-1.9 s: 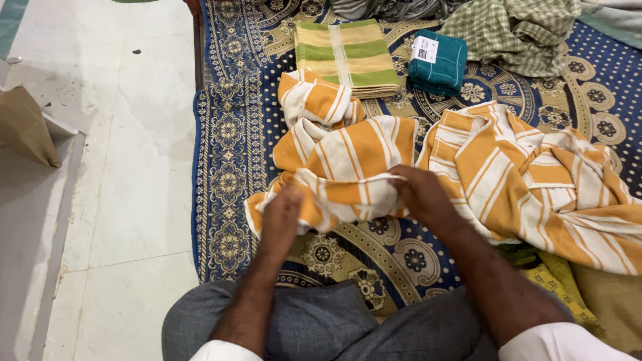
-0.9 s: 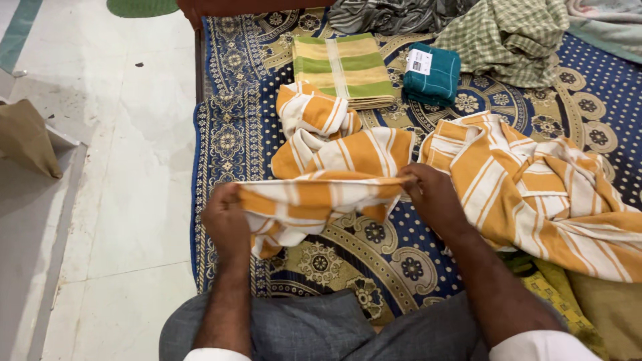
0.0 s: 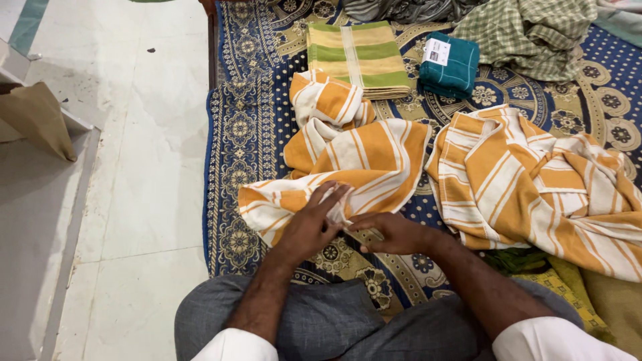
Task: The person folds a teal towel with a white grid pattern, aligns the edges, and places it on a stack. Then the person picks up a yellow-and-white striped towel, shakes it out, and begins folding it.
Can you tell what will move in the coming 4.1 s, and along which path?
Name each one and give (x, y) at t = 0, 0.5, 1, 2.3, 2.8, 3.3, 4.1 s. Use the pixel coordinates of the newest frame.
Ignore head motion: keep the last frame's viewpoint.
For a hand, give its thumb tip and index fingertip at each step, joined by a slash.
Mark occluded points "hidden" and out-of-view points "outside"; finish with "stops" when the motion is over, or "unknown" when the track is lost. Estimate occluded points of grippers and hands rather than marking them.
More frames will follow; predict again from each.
left hand: (340, 225)/(346, 186) (340, 211)/(333, 190) (343, 217)/(338, 179) (351, 225)/(343, 195) (350, 223)/(350, 213) (345, 219)/(347, 212) (350, 232)/(347, 217)
right hand: (363, 252)/(351, 229) (367, 247)/(344, 234) (367, 203)/(361, 196) (359, 213)/(362, 213) (360, 212)/(362, 211) (356, 214)/(357, 215) (368, 197)/(365, 198)

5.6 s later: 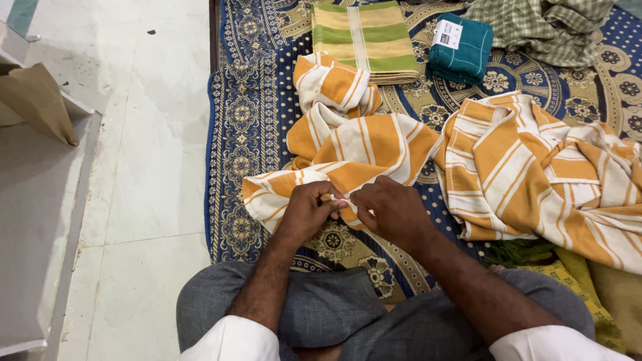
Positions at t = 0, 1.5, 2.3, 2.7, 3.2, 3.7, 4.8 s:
left hand: (345, 204)/(341, 205) (340, 198)/(337, 194) (339, 200)/(335, 191) (329, 190)/(335, 181) (323, 176)/(325, 174) (321, 180)/(324, 181) (300, 172)/(299, 172)
right hand: (360, 208)/(358, 203) (366, 190)/(369, 200) (352, 198)/(347, 198) (258, 232)/(242, 150) (356, 206)/(357, 204) (362, 194)/(364, 197) (359, 217)/(367, 214)

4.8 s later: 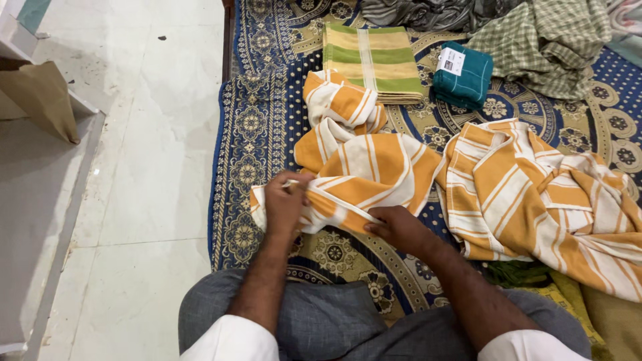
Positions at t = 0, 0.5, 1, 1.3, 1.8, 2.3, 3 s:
yellow-and-white striped towel: (353, 162) (344, 167) (346, 164) (345, 162) (354, 169) (337, 178) (351, 199)
left hand: (311, 179)/(311, 180) (283, 173)/(266, 151) (328, 196)/(337, 190) (296, 179)/(304, 174) (266, 173)/(243, 153) (330, 214)/(344, 207) (328, 213)/(326, 200)
right hand: (366, 227)/(373, 225) (400, 193)/(404, 196) (377, 212)/(380, 207) (425, 181)/(425, 167) (454, 166)/(460, 159) (377, 221)/(375, 207) (437, 185)/(425, 180)

